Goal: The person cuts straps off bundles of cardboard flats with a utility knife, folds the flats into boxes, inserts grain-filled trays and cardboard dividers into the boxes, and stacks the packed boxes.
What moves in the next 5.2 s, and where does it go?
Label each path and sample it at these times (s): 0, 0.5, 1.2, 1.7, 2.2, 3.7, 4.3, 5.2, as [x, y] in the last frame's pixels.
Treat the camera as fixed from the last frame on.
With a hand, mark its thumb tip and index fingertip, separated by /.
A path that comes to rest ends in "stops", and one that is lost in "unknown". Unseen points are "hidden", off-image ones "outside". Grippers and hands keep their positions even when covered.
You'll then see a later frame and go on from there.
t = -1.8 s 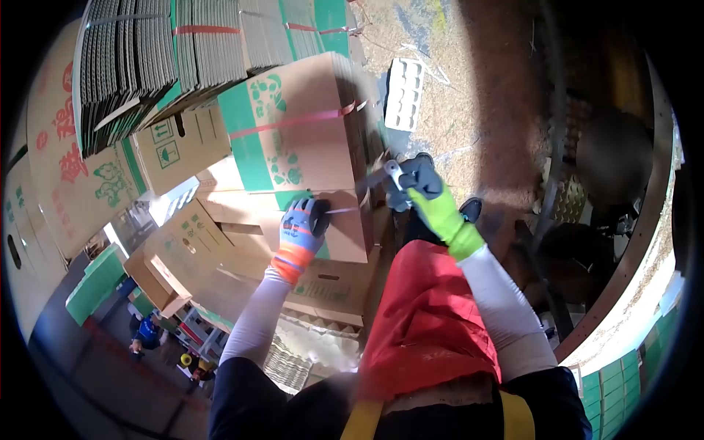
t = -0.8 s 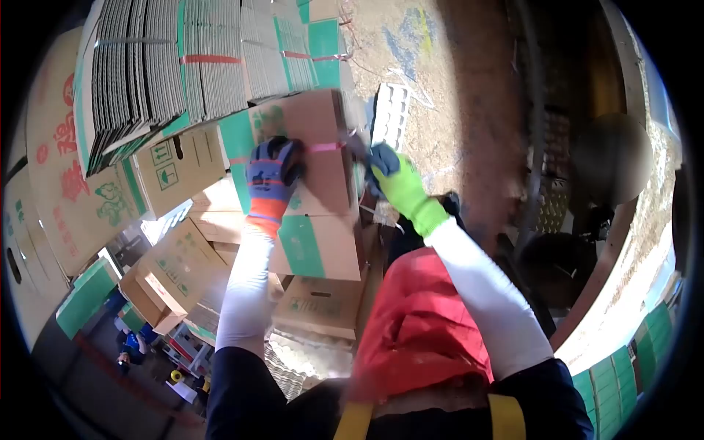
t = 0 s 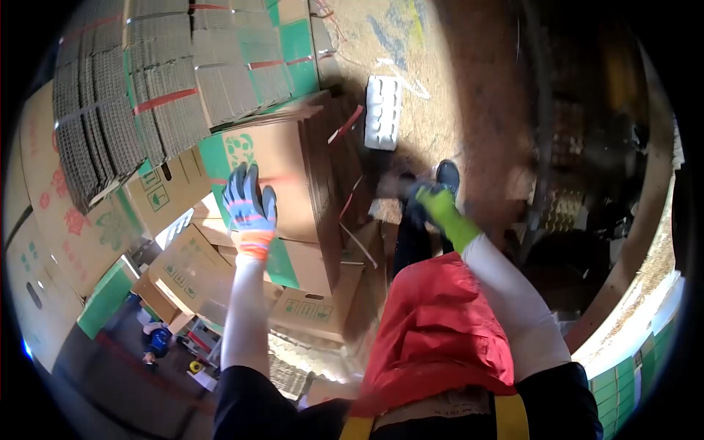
utility knife: [398, 190] [345, 202] [358, 106] [360, 107] [375, 217] hidden hidden hidden
left hand: [263, 186]/[251, 168] [270, 191]/[251, 171] [268, 194]/[245, 173] [281, 195]/[247, 170] [273, 190]/[246, 171] [277, 191]/[251, 174] [267, 201]/[255, 181] [285, 277]/[294, 261]
right hand: [403, 205]/[399, 206] [348, 200]/[348, 187] [357, 124]/[359, 112] [360, 132]/[362, 128] [379, 210]/[380, 202] [397, 233]/[397, 227] [529, 297]/[539, 288] [269, 119]/[276, 111]

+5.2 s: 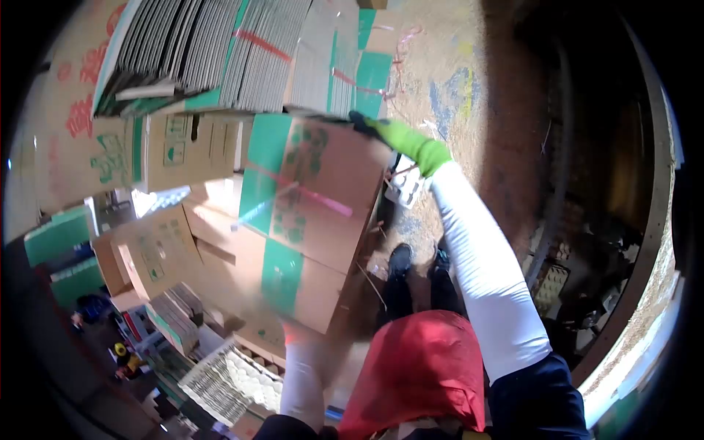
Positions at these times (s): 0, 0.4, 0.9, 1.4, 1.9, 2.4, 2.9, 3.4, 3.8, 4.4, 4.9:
stack of green and brown cardboard flats: [303, 214] [288, 252] [491, 384] [609, 356] [631, 371] hidden hidden hidden hidden hidden hidden
left hand: [276, 297]/[288, 283] [251, 297]/[270, 275] [434, 382]/[451, 341] unknown
right hand: [356, 125]/[354, 123] [333, 184]/[351, 149] outside [549, 431]/[548, 429] outside unknown

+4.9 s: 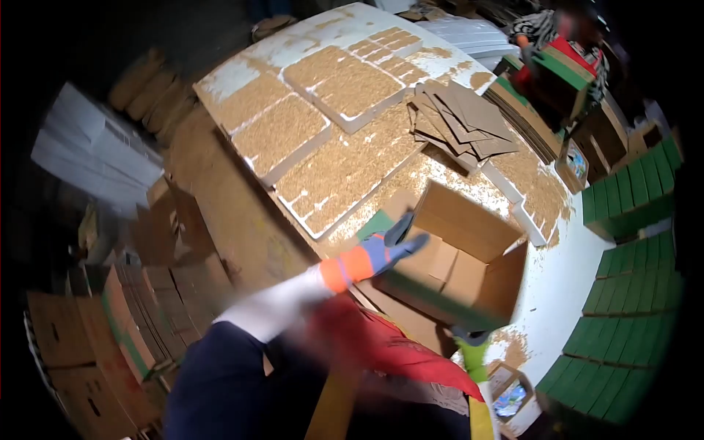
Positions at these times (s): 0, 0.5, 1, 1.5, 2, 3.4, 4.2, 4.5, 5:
green and brown cardboard box: [453, 258] [446, 272] [441, 278] [436, 285] [445, 284] [478, 291] stops
white grain-filled tray: [280, 135] [277, 135] [328, 176] [322, 162] [477, 276] [528, 309] [528, 309] [528, 309] hidden
brown cardboard divider sheet: hidden hidden hidden hidden hidden [475, 135] [495, 233] [458, 268] [460, 287]
right hand: [463, 336]/[480, 318] [326, 126]/[335, 121] [365, 177]/[372, 180] [349, 157]/[364, 164] [521, 305]/[522, 294] [474, 307]/[481, 300] [512, 333]/[525, 322] [533, 322]/[539, 315] [534, 318]/[532, 309]

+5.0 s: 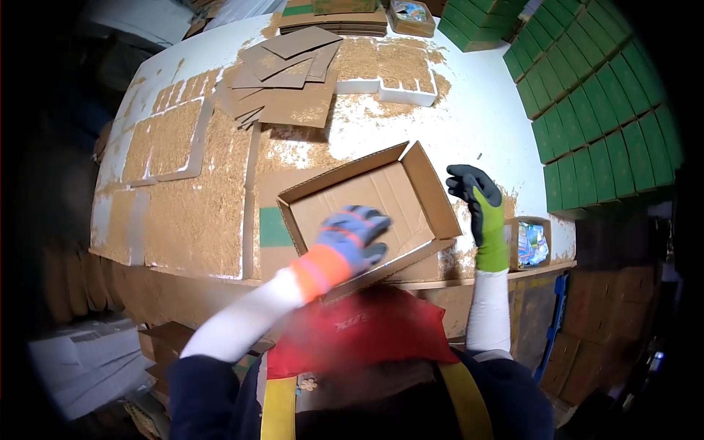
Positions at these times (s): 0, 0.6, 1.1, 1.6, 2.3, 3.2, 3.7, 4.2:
green and brown cardboard box: [368, 218] [346, 223] [485, 148] [488, 156] stops
green and brown cardboard box: hidden hidden hidden hidden [328, 191] [354, 217] [348, 202] [349, 202]
brown cardboard divider sheet: [361, 218] [347, 227] [490, 146] [493, 154] stops
left hand: [384, 250]/[385, 220] [308, 243]/[289, 232] [411, 201]/[404, 179] [272, 269]/[246, 256] [252, 190]/[243, 152] [300, 222]/[310, 189] [310, 188]/[319, 167] [306, 178]/[267, 169]
right hand: [465, 177]/[457, 169] [393, 217]/[409, 195] [518, 162]/[516, 158] [467, 225]/[475, 213] [390, 194]/[392, 162] [326, 133]/[325, 85] [363, 218]/[354, 177] [389, 164]/[413, 152]

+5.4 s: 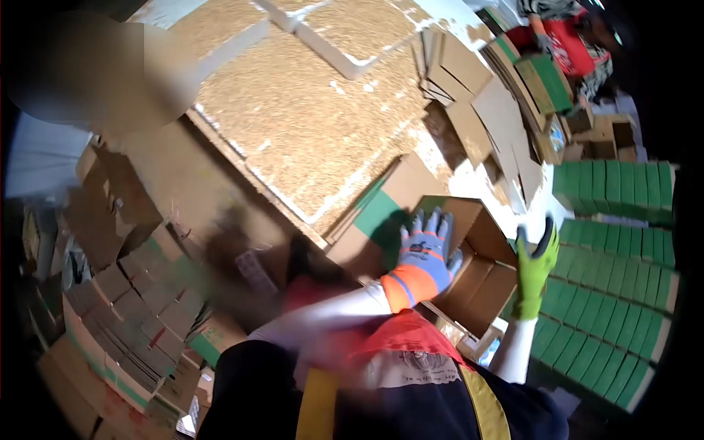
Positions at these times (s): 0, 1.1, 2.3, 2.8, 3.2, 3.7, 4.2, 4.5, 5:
white grain-filled tray: [303, 159] [422, 177] [459, 264] [456, 263] [445, 266] [445, 266] [445, 266] [445, 266] hidden
brown cardboard divider sheet: [468, 126] [468, 126] [468, 126] [468, 126] [468, 126] [468, 126] [508, 134] [519, 149] [499, 289]
left hand: [456, 255]/[445, 213] [355, 197]/[368, 179] [444, 256]/[458, 212] [440, 257]/[434, 250] [440, 279]/[467, 261] [494, 225]/[508, 210] [509, 120]/[516, 115] [520, 132]/[528, 122] [470, 268]/[478, 267]
right hand: [519, 236]/[543, 219] [506, 279]/[510, 270] [507, 281]/[515, 270] [508, 275]/[519, 261] [507, 280]/[519, 265] [503, 344]/[509, 340] [502, 360]/[507, 360] [490, 340]/[494, 342] [522, 326]/[532, 319]

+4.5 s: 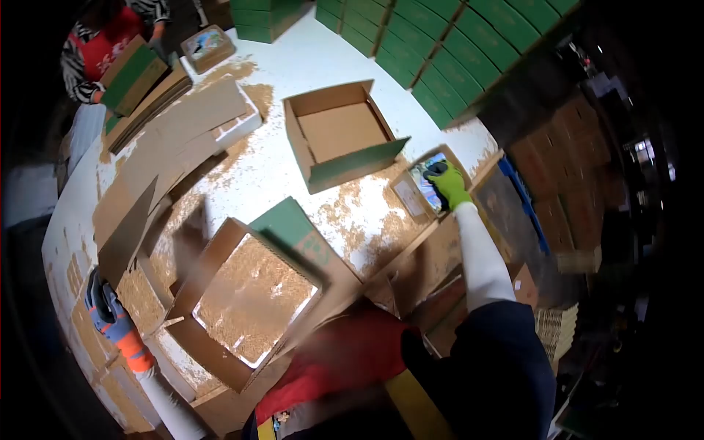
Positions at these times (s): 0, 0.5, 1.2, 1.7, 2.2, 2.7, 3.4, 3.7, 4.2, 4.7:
green and brown cardboard box: [248, 302] [248, 302] [235, 315] [215, 191] [345, 116] [327, 124] stops
brown cardboard divider sheet: [127, 236] [225, 326] [234, 322] [215, 203] [345, 121] [346, 113] stops
left hand: [102, 286]/[94, 273] [206, 352]/[205, 342] [230, 345]/[206, 336] [174, 244]/[190, 226] [301, 133]/[291, 142] [219, 332]/[197, 340] [206, 347]/[164, 323] [267, 385]/[244, 374] [213, 340]/[191, 318] [191, 352]/[152, 353]
right hand: [425, 176]/[433, 165] [322, 244]/[314, 219] [280, 282]/[258, 258] [322, 144]/[325, 121] [393, 126]/[390, 130] [347, 238]/[356, 213] [205, 286]/[192, 260] [169, 288]/[156, 263] [260, 356]/[202, 320] [164, 248]/[146, 223]

